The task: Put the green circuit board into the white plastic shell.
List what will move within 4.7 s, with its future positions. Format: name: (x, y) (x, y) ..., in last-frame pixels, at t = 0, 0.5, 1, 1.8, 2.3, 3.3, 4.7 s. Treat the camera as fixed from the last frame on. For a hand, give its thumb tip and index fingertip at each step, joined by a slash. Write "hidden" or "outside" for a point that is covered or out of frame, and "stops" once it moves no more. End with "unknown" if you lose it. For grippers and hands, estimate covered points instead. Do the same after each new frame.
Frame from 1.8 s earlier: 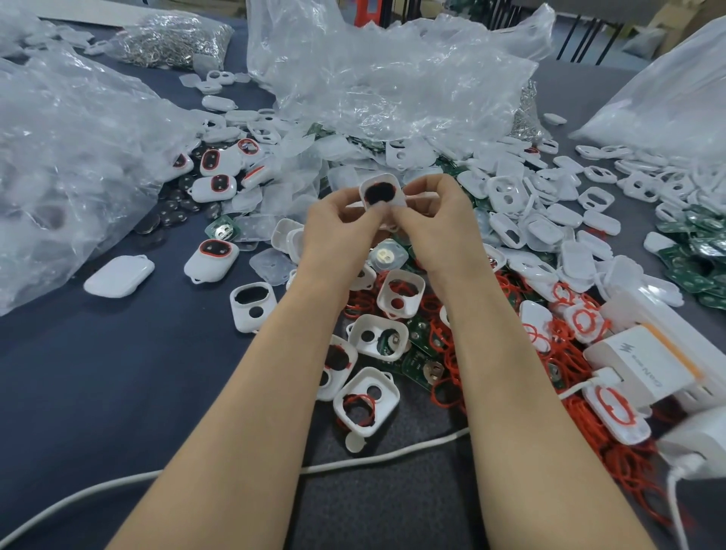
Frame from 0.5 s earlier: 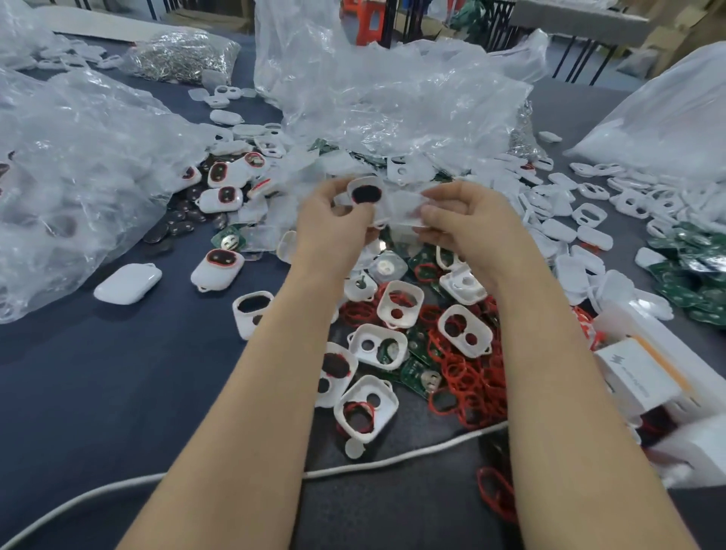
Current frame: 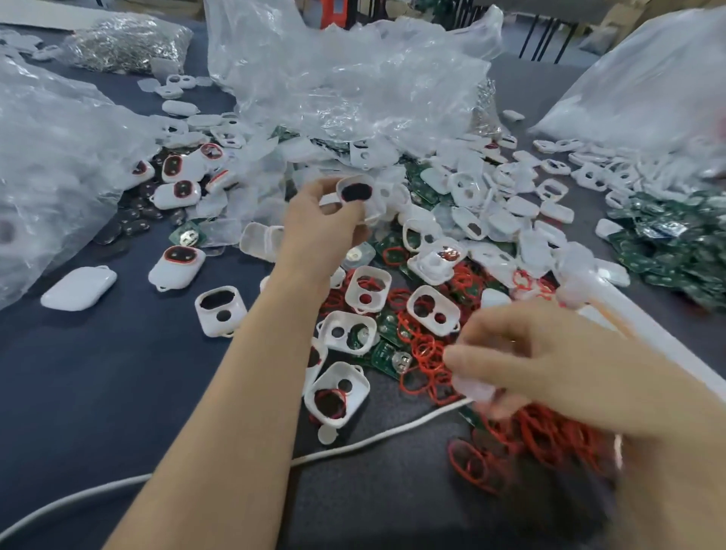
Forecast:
white plastic shell with black oval window: (357, 195) (361, 186) (342, 190) (358, 204) (381, 213) (370, 215) (347, 202)
translucent plastic insert: hidden hidden (387, 200) (382, 205) (383, 215) (370, 215) (347, 202)
green circuit board with coin battery: hidden hidden (378, 303) (378, 303) (378, 303) (378, 303) (370, 195)
white charging cable: (380, 435) (395, 287) (385, 274) stops
left hand: (360, 205)/(357, 183) (367, 199)/(363, 175) (346, 199)/(338, 178) (357, 214)/(357, 193) (366, 219)/(395, 198) (371, 213)/(375, 202) (347, 205)/(352, 186)
right hand: (438, 370)/(454, 387) (402, 303)/(415, 286) (395, 204)/(402, 172) (398, 192)/(397, 180) (384, 192)/(383, 189) (379, 199)/(383, 198) (383, 196)/(377, 179)

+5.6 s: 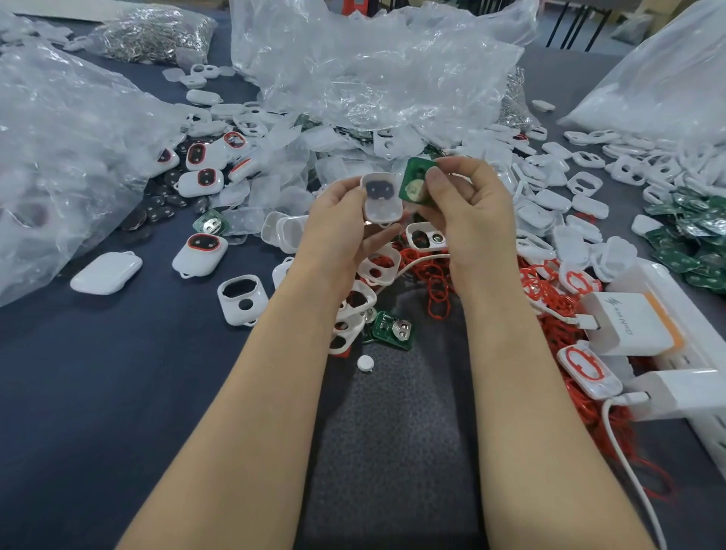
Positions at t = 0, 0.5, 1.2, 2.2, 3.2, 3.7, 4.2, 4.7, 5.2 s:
green circuit board with coin battery: (417, 181) (394, 190) (389, 199) (390, 199) (393, 194) (394, 195) (392, 199) (393, 199) (376, 186)
left hand: (366, 193)/(380, 182) (370, 195)/(384, 183) (374, 197)/(387, 185) (382, 191)/(392, 187) (391, 204)/(393, 181) (393, 204)/(396, 179) (391, 208)/(398, 181) (390, 207)/(396, 183) (378, 194)/(377, 167)
right hand: (429, 172)/(433, 164) (408, 178)/(401, 162) (403, 188)/(394, 176) (403, 182)/(405, 175) (405, 182)/(399, 180) (407, 182)/(404, 182) (405, 186)/(404, 184) (405, 187)/(400, 185) (406, 178)/(401, 171)

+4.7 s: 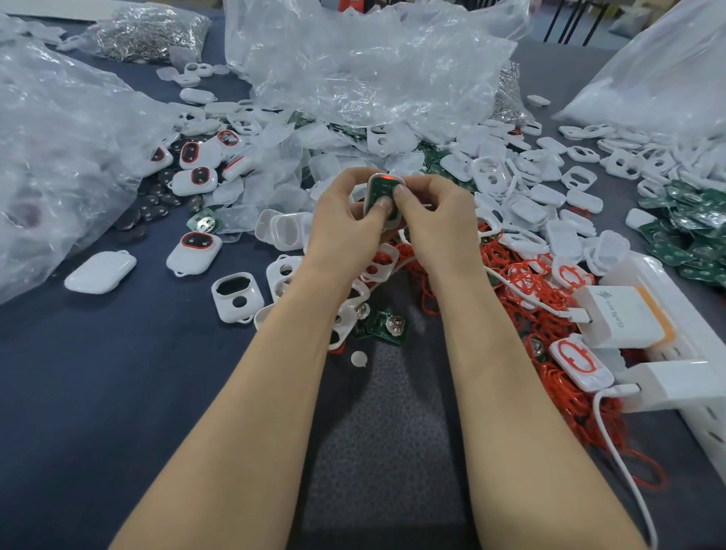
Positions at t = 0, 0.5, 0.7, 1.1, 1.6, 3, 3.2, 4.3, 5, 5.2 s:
white plastic shell with black oval window: (385, 200) (367, 186) (257, 144) (31, 106) (95, 123) (334, 171) (373, 188) (366, 182) (372, 185) (374, 186)
green circuit board with coin battery: (385, 196) (367, 183) (255, 141) (28, 102) (92, 119) (334, 168) (373, 186) hidden (372, 183) (374, 183)
white plastic back cover: (272, 227) (272, 227) (272, 227) (272, 227) hidden (396, 172) (433, 176) (381, 178) (416, 174) (422, 182)
glossy white plastic case: (100, 272) (100, 272) (100, 272) (112, 263) (184, 218) (225, 251) stops
left hand: (382, 204)/(388, 180) (370, 191)/(368, 164) (264, 148)/(244, 120) (31, 106)/(2, 83) (96, 122)/(72, 101) (338, 168)/(324, 149) (378, 188)/(367, 168) (360, 187)/(366, 166) (372, 185)/(367, 166) (375, 188)/(371, 163)
right hand: (397, 184)/(391, 181) (397, 174)/(393, 168) (373, 172)/(370, 165) (104, 256)/(106, 236) (166, 215)/(178, 212) (413, 157)/(410, 153) (451, 162)/(448, 155) (395, 184)/(399, 183) (434, 186)/(419, 169) (410, 175)/(412, 172)

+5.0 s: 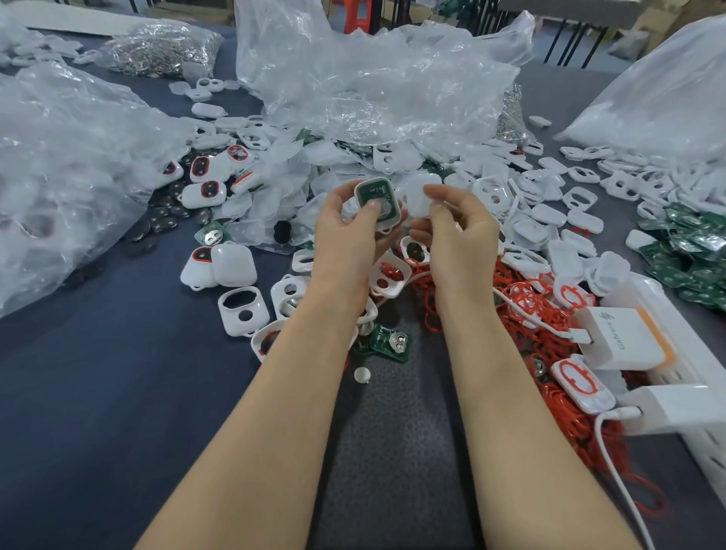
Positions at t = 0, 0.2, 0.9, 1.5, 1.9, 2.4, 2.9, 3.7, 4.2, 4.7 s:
white plastic shell with black oval window: (378, 203) (379, 204) (396, 209) (396, 210) (395, 210) (386, 205) (379, 204) (385, 209) (401, 214) (406, 216)
green circuit board with coin battery: (378, 201) (379, 202) (397, 206) (396, 207) (395, 207) (386, 203) (375, 201) hidden hidden hidden
white plastic back cover: (421, 194) (426, 202) hidden hidden hidden (438, 178) (401, 194) (387, 207) (405, 213) (410, 215)
left hand: (378, 203)/(374, 185) (380, 206)/(377, 182) (389, 202)/(395, 187) (393, 210)/(396, 188) (401, 212)/(400, 190) (370, 192)/(382, 186) (370, 197)/(379, 186) (383, 195)/(387, 185) (411, 211)/(409, 188) (415, 214)/(418, 188)
right hand: (438, 206)/(424, 188) (415, 195)/(417, 191) (414, 191)/(413, 195) (409, 193)/(412, 195) (408, 194)/(408, 195) (443, 192)/(449, 174) (411, 201)/(410, 189) (404, 197)/(404, 213) (420, 203)/(411, 194) (423, 196)/(419, 198)

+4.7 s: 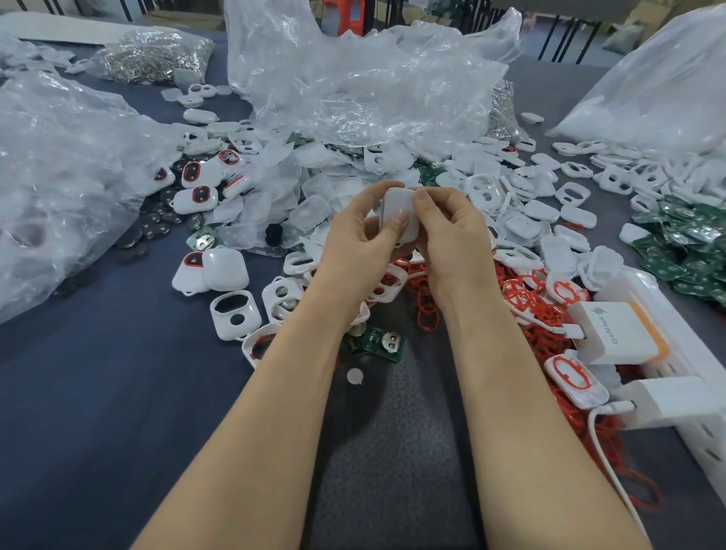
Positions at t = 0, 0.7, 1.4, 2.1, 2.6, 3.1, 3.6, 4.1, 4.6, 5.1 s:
white plastic shell with black oval window: (397, 215) (383, 202) (392, 198) (404, 218) (400, 212) (393, 212) (385, 210) stops
white plastic back cover: (399, 214) (384, 201) (392, 197) (404, 218) (400, 212) (393, 212) hidden hidden hidden hidden
left hand: (405, 213)/(408, 187) (387, 200)/(389, 179) (386, 208)/(389, 178) (388, 218)/(393, 209) (391, 215)/(387, 207) (370, 202)/(379, 205) (364, 209)/(367, 195) (380, 215)/(376, 200) (379, 206)/(375, 199) (373, 206)/(367, 201)
right hand: (413, 195)/(409, 198) (394, 211)/(388, 204) (391, 213)/(391, 202) (400, 216)/(403, 197) (407, 206)/(413, 199) (392, 222)/(392, 215) (409, 213)/(390, 192) (390, 216)/(396, 202) (391, 212)/(394, 203) (387, 213)/(388, 193)

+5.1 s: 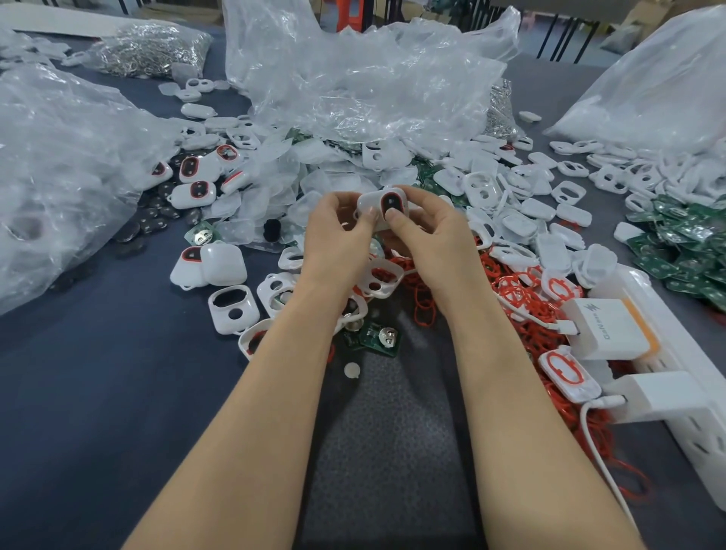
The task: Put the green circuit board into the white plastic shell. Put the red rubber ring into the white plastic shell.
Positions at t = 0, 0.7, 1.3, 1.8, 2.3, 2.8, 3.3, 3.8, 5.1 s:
white plastic shell with black oval window: (382, 208) (384, 211) (124, 127) hidden hidden hidden hidden hidden hidden
glossy white plastic case: (223, 263) (223, 263) (223, 263) (223, 263) (223, 263) (256, 239) hidden hidden hidden
empty white plastic shell with cutouts: (234, 310) (234, 310) (234, 310) (234, 310) (234, 310) (234, 310) (274, 253) (318, 189) (303, 189)
clear plastic bag of assembled units: (68, 178) (68, 178) (68, 178) outside (3, 193) stops
left hand: (372, 202)/(366, 197) (375, 205)/(372, 198) (46, 118)/(29, 86) outside outside (177, 177)/(182, 158) (206, 144)/(215, 121) (279, 124)/(262, 111) (302, 186)/(310, 183)
right hand: (386, 209)/(386, 190) (386, 205)/(390, 199) (112, 120)/(141, 116) (54, 175)/(69, 159) (192, 203)/(208, 203) (235, 258)/(237, 211) (253, 283)/(230, 255) (297, 174)/(307, 174) (376, 223)/(365, 218)

